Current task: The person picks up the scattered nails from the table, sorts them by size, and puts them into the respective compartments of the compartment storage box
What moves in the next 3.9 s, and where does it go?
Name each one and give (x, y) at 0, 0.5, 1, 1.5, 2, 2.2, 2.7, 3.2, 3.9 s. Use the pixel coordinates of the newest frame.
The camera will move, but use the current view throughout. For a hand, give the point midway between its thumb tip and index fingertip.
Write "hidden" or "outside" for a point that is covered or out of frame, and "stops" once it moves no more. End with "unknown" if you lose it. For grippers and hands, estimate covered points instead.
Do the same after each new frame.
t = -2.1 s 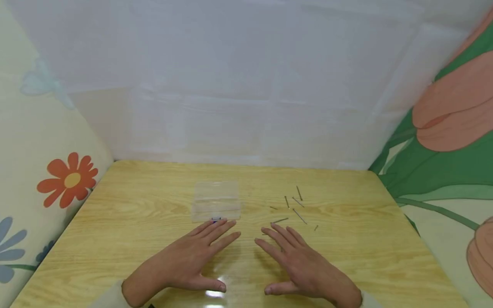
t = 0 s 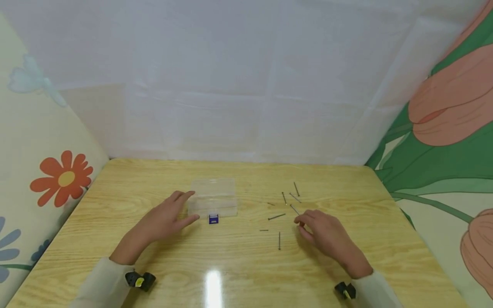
long metal nail: (295, 210) (295, 210) (295, 210) (296, 211) (296, 210) (297, 211) (294, 210) (279, 205) (235, 192)
right hand: (290, 224) (295, 221) (295, 217) (295, 217) (296, 219) (298, 220) (295, 219) (280, 212) (238, 199)

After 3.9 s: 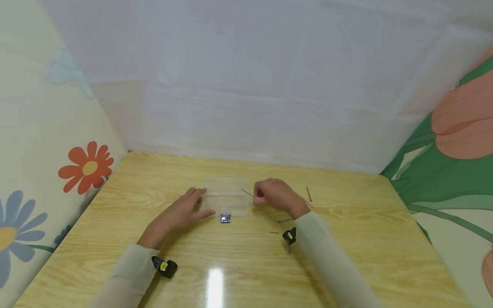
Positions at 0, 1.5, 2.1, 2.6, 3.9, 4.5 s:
right hand: (250, 199) (268, 206) (284, 216) stops

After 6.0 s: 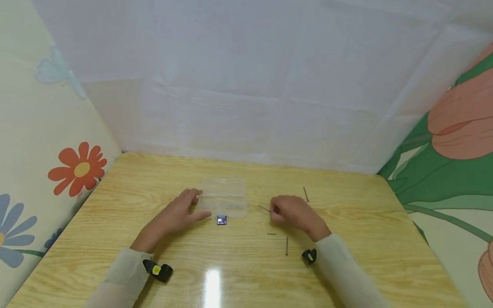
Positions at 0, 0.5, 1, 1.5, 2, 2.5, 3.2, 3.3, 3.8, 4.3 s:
long metal nail: (265, 209) (253, 202) (239, 197) (230, 196) (229, 203) stops
right hand: (267, 214) (257, 207) (242, 201) (232, 200) (234, 199) (251, 199) (278, 200) (283, 199) (298, 197) (302, 200)

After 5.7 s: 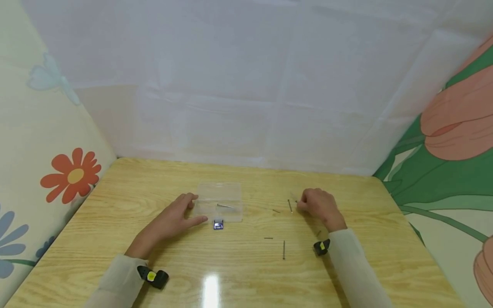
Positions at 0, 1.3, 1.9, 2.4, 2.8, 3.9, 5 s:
long metal nail: (293, 198) (240, 201) (228, 203) stops
right hand: (295, 206) (242, 205) (231, 201) (243, 202) (261, 202) (286, 209) (287, 212)

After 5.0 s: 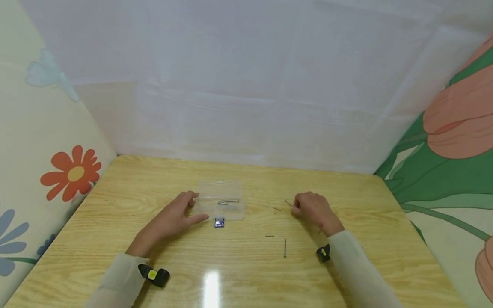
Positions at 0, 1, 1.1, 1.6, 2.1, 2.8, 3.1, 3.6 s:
medium metal nail: (289, 204) (289, 204) (289, 204) (280, 203) (252, 202) (216, 204) (209, 207) (202, 214)
right hand: (288, 210) (289, 211) (289, 211) (281, 208) (255, 207) (221, 208) (214, 210) (222, 207)

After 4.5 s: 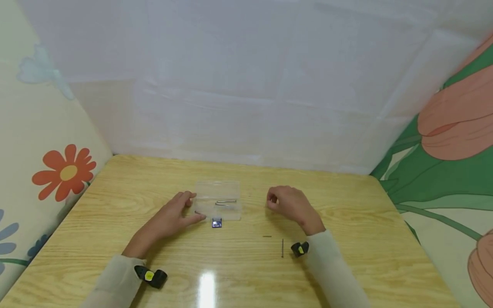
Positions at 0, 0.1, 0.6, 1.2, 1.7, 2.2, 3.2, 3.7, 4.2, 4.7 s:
medium metal nail: hidden hidden hidden (298, 204) (297, 204) (295, 206) (252, 205) (233, 204) (219, 204) (208, 205)
right hand: (260, 203) (265, 204) (287, 205) (295, 208) (296, 213) (295, 214) (257, 209) (237, 208) (223, 207) (212, 208)

